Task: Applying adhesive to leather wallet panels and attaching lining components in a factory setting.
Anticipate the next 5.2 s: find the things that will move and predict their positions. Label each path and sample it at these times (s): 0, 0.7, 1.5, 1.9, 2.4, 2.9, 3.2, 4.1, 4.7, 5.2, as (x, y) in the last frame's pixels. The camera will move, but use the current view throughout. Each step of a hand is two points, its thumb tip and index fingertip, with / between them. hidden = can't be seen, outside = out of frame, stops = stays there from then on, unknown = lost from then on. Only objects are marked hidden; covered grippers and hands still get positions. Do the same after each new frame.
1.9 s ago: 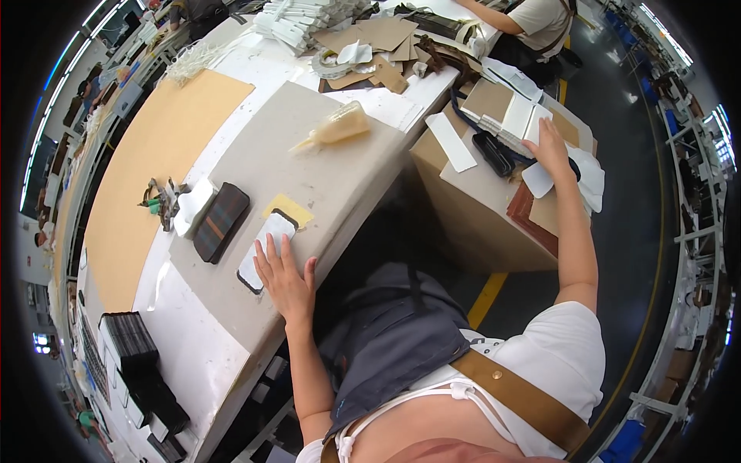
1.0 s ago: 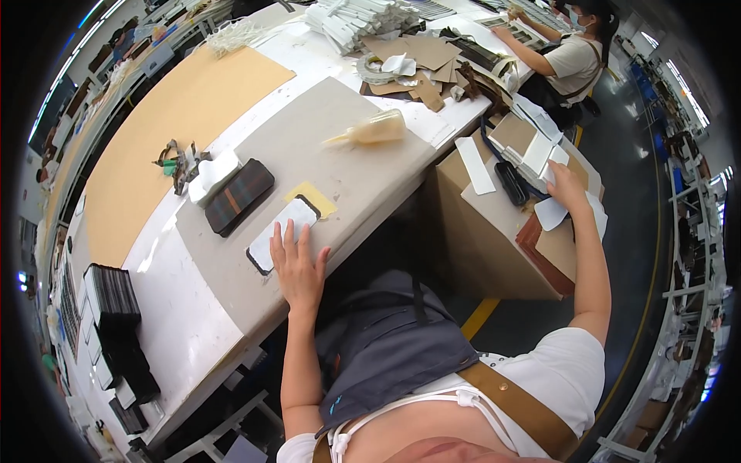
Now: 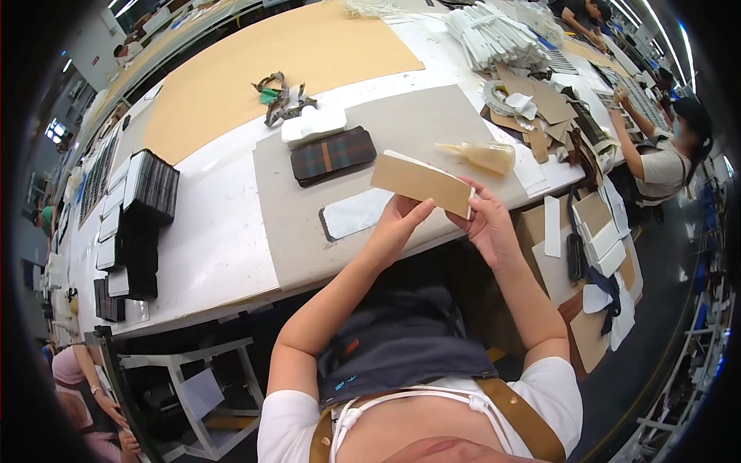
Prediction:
glue squeeze bottle: (485, 156) (485, 156) (485, 156) (485, 156) (485, 156) (485, 156) (488, 155) (533, 169) stops
stack of white strips: (424, 182) (407, 170) (405, 181) (407, 181) (408, 183) (403, 174) (401, 172) (382, 157) (352, 151) (363, 152)
brown cardboard strip: (420, 186) (415, 165) (404, 167) (408, 169) (422, 178) hidden hidden hidden hidden hidden
left hand: (432, 199)/(434, 177) (423, 185)/(423, 161) (415, 187)/(416, 167) (416, 188)/(416, 168) (416, 189)/(417, 170) (410, 181)/(411, 165) (408, 179)/(410, 162) (388, 173)/(387, 153) (352, 147)/(353, 137) (364, 148)/(361, 139)
right hand: (475, 196)/(461, 178) (429, 204)/(432, 175) (432, 195)/(425, 182) (427, 201)/(422, 183) (444, 184)/(442, 181) (502, 140)/(520, 121) (497, 168)/(509, 141) (398, 189)/(405, 182) (414, 126)/(418, 130) (411, 131)/(421, 132)

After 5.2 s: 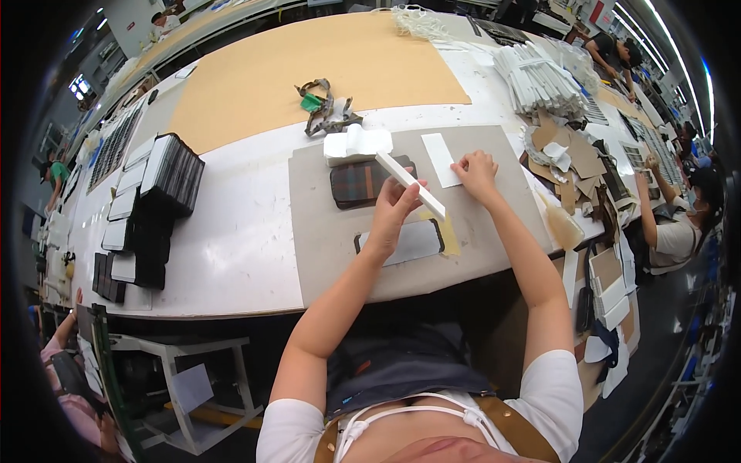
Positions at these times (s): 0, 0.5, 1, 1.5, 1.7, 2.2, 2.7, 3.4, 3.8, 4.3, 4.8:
stack of white strips: (411, 185) (412, 180) (418, 185) (420, 187) (420, 188) (418, 185) (419, 187) (424, 191) stops
white lining strip: hidden hidden hidden hidden hidden hidden hidden hidden (446, 174) (499, 153) (498, 154)
left hand: (415, 183)/(409, 170) (422, 189)/(415, 172) (417, 183)/(418, 172) (423, 185)/(421, 173) (425, 186)/(422, 174) (426, 190)/(419, 182) (419, 182)/(420, 177) (428, 191)/(424, 178) (425, 189)/(423, 178) (429, 191)/(427, 179) (430, 194)/(428, 180)
right hand: (453, 167)/(462, 169) (426, 205)/(430, 196) (478, 147)/(479, 153) (472, 160)/(480, 165) (471, 161)/(481, 163) (431, 203)/(435, 202) (494, 149)/(495, 154) (442, 189)/(445, 182) (466, 168)/(467, 173) (509, 154)/(515, 157) (443, 190)/(448, 183)

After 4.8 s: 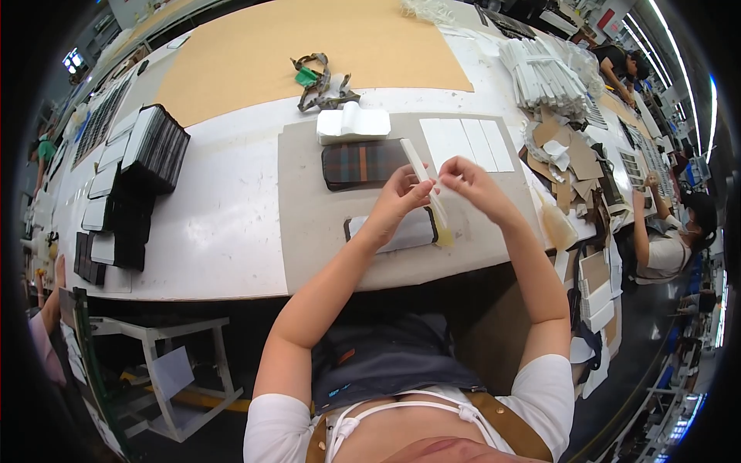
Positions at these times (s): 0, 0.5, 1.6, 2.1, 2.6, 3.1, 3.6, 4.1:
stack of white strips: (424, 179) (425, 182) (425, 181) (419, 196) (421, 189) (425, 191) (436, 199) (427, 196)
white lining strip: hidden (453, 174) (463, 209) stops
white lining strip: hidden hidden hidden (457, 187) (481, 209) stops
left hand: (427, 181)/(425, 166) (427, 179)/(427, 165) (428, 198)/(429, 177) (422, 196)/(424, 177) (425, 187)/(427, 171) (428, 187)/(430, 172) (443, 213)/(443, 187) (433, 193)/(435, 177)
right hand: (441, 178)/(446, 171) (465, 188)/(471, 192) (430, 219)/(442, 212) (472, 204)/(478, 203) (493, 216)/(496, 218) (488, 216)/(495, 218) (438, 224)/(451, 218) (519, 204)/(521, 206)

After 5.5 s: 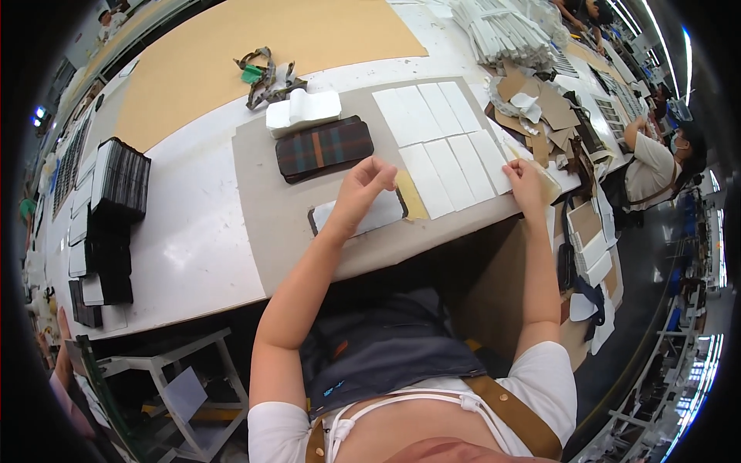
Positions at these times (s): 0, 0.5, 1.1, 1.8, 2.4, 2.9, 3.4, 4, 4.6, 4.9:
glue squeeze bottle: (545, 183) (545, 183) (532, 179) (552, 190) (501, 232) (536, 165) (481, 128) (465, 119) (458, 116) (454, 116)
left hand: (395, 169)/(390, 178) (390, 164)/(388, 177) (387, 165)/(384, 184) (421, 181)/(420, 165) (478, 247)/(472, 211) (442, 243)/(443, 215) (442, 240)/(436, 214) unknown
right hand: (505, 164)/(507, 168) (498, 172)/(504, 161) (527, 180)/(545, 168) (563, 195)/(576, 174) (480, 251)/(516, 184) (543, 166)/(555, 137) (494, 117)/(495, 107) (481, 101)/(475, 102) (471, 101)/(468, 97) (466, 100)/(466, 96)

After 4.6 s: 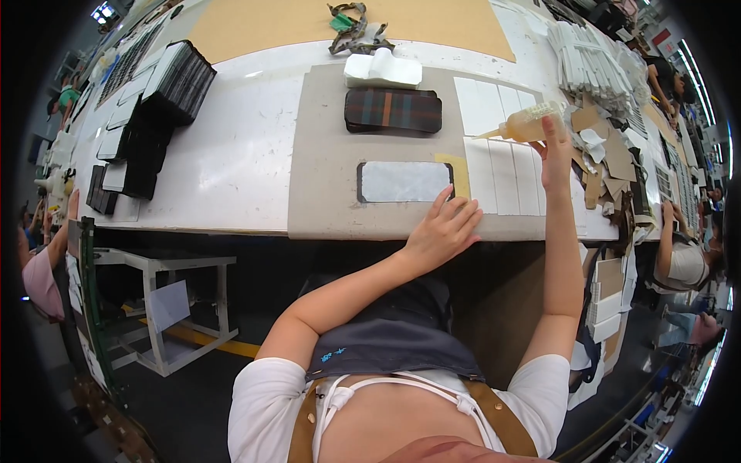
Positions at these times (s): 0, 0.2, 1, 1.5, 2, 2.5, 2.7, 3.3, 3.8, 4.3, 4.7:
glue squeeze bottle: (529, 125) (526, 124) (522, 125) (526, 150) (542, 172) (539, 131) (538, 130) (548, 168) (554, 143) (544, 137) (551, 169)
right hand: (545, 116)/(543, 113) (541, 114)/(541, 112) (536, 113)/(536, 111) (542, 139)/(539, 133) (562, 166)/(551, 154) (557, 124)/(557, 122) (555, 123)/(556, 120) (565, 157)/(561, 151) (575, 138)/(570, 132) (561, 129)/(561, 125) (569, 161)/(567, 151)

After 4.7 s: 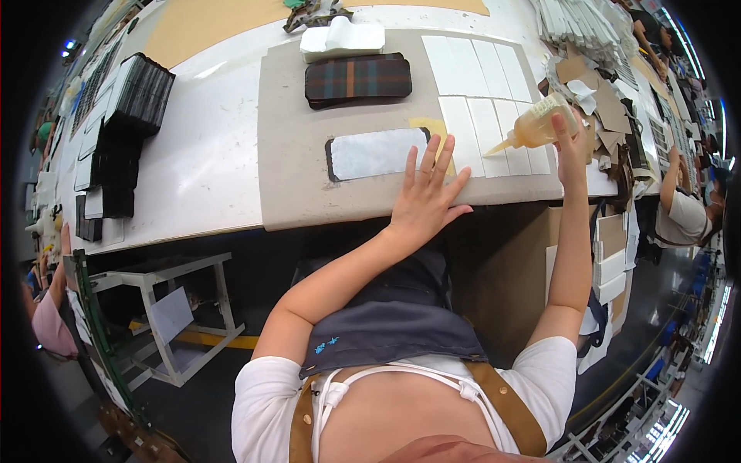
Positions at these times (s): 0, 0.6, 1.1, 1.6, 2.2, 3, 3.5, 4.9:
glue squeeze bottle: (540, 124) (555, 96) (553, 101) (562, 142) (553, 92) (565, 140) (573, 104) (583, 111)
right hand: (558, 114)/(555, 104) (576, 92)/(569, 86) (569, 92)/(568, 89) (583, 131)/(576, 123) (572, 86)/(569, 83) (584, 130)/(580, 121) (594, 103)/(591, 98) (603, 112)/(598, 104)

